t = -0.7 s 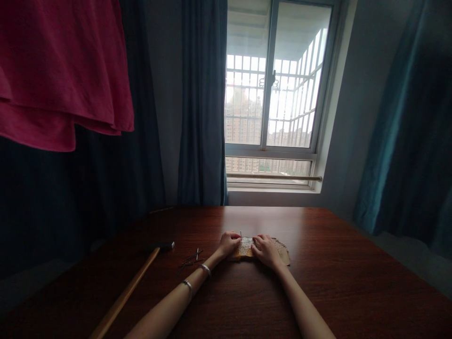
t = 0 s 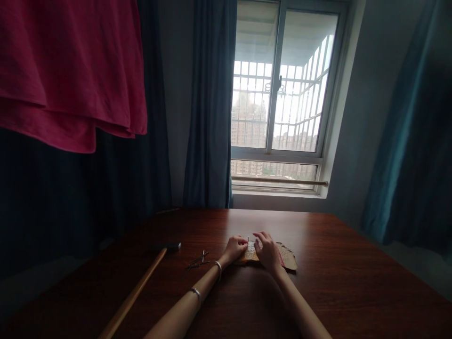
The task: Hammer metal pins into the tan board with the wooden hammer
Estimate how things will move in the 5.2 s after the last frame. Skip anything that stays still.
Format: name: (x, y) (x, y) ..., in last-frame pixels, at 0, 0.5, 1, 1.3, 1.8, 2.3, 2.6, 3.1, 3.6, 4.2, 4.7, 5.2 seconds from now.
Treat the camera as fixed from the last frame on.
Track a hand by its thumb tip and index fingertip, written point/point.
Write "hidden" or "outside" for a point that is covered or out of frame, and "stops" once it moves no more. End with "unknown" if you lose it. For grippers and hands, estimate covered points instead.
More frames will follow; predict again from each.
wooden-handled hammer: (143, 282) (143, 282) (148, 285) (154, 272) (194, 235) (251, 232) (263, 239) (272, 243) (268, 250) (266, 251) (265, 253) (265, 255)
right hand: (256, 242)/(251, 236) (117, 317)/(120, 291) (105, 337)/(129, 313) (135, 308)/(138, 301) (191, 254)/(203, 229) (254, 235)/(251, 237) (267, 238)/(264, 248) (276, 244)/(276, 257) (275, 256)/(272, 268) (275, 264)/(271, 275) (274, 268)/(270, 277) (274, 269)/(271, 278)

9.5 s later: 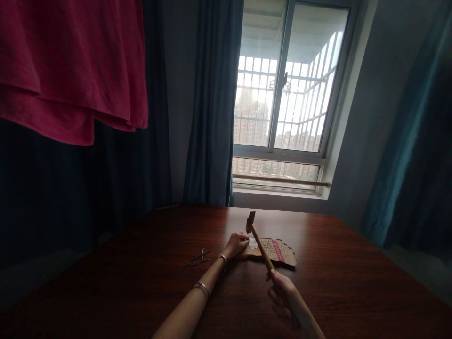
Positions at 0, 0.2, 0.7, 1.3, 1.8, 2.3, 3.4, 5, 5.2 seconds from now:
wooden-handled hammer: (266, 257) (266, 258) (266, 260) (265, 258) (266, 259) (266, 259) (311, 263) (323, 281) (324, 285)
left hand: (248, 241)/(250, 243) (248, 241)/(250, 242) (248, 241)/(250, 242) (248, 240)/(251, 243) (249, 240)/(251, 243) (249, 240)/(250, 243) (248, 242)/(249, 244) (246, 232)/(244, 235) (234, 229)/(233, 232)
right hand: (273, 270)/(270, 281) (273, 270)/(270, 282) (272, 271)/(270, 282) (272, 270)/(269, 281) (272, 270)/(269, 281) (272, 269)/(270, 282) (306, 273)/(313, 284) (327, 295)/(332, 300) (327, 296)/(333, 300)

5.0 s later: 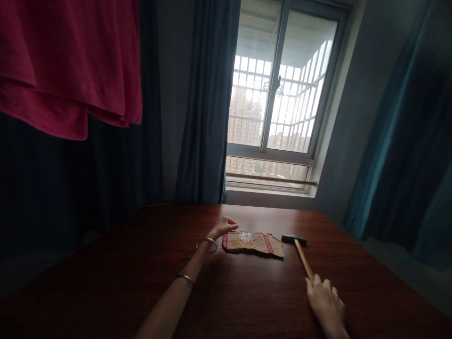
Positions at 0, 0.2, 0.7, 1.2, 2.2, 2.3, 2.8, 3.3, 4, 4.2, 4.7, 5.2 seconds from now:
thin metal pin: hidden hidden hidden hidden (226, 252) (236, 256) (248, 259) (252, 233) (244, 233) stops
left hand: (239, 227)/(237, 230) (228, 224)/(227, 227) (181, 253)/(181, 255) (180, 263)/(179, 264) (225, 255)/(224, 257) (235, 260)/(234, 263) (248, 264)/(247, 266) (238, 238)/(240, 234) (234, 237)/(239, 231) (234, 237)/(239, 231) (239, 235)/(240, 233) (245, 232)/(242, 232)
right hand: (310, 281)/(314, 285) (310, 281)/(315, 285) (310, 282)/(316, 287) (310, 283)/(316, 286) (269, 275)/(264, 271) (257, 273)/(253, 269) (250, 262)/(246, 263) (252, 230)/(249, 232) (246, 231)/(243, 231) (245, 232)/(242, 234) stops

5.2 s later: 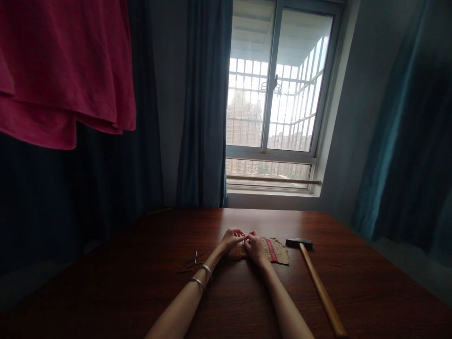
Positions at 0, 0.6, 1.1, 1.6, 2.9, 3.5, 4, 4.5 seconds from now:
wooden-handled hammer: (316, 279) (316, 279) (316, 279) (315, 278) (269, 256) (266, 255) (264, 262) (267, 258)
right hand: (247, 240)/(244, 240) (247, 240)/(243, 242) (278, 242)/(278, 238) (317, 295)/(325, 293) (274, 262)/(271, 255) (271, 263)/(268, 256) stops

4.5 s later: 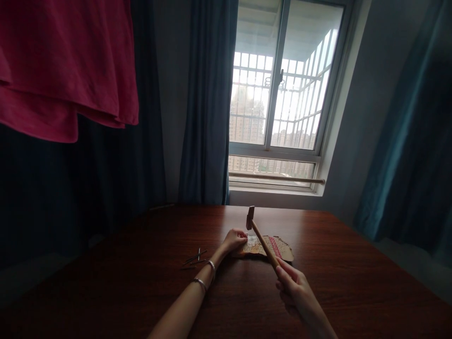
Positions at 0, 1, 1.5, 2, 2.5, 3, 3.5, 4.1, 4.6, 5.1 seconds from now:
wooden-handled hammer: (272, 258) (305, 265) (327, 274) (325, 277) stops
thin metal pin: hidden hidden hidden hidden hidden hidden hidden hidden (214, 247) (249, 241)
left hand: (247, 240)/(247, 240) (241, 237)/(245, 238) (241, 237)/(244, 239) (241, 237)/(245, 239) (241, 237)/(245, 239) (241, 237)/(245, 239) (231, 234)/(232, 233) (200, 254)/(202, 253) (214, 246)/(214, 247) (250, 241)/(249, 245)
right hand: (277, 266)/(272, 259) (307, 278)/(309, 268) (334, 292)/(335, 284) (335, 299)/(333, 288) (318, 279)/(316, 268) (268, 246)/(265, 245) (269, 248)/(266, 247) (269, 248)/(266, 248) (268, 247)/(265, 248) (257, 245)/(253, 244)

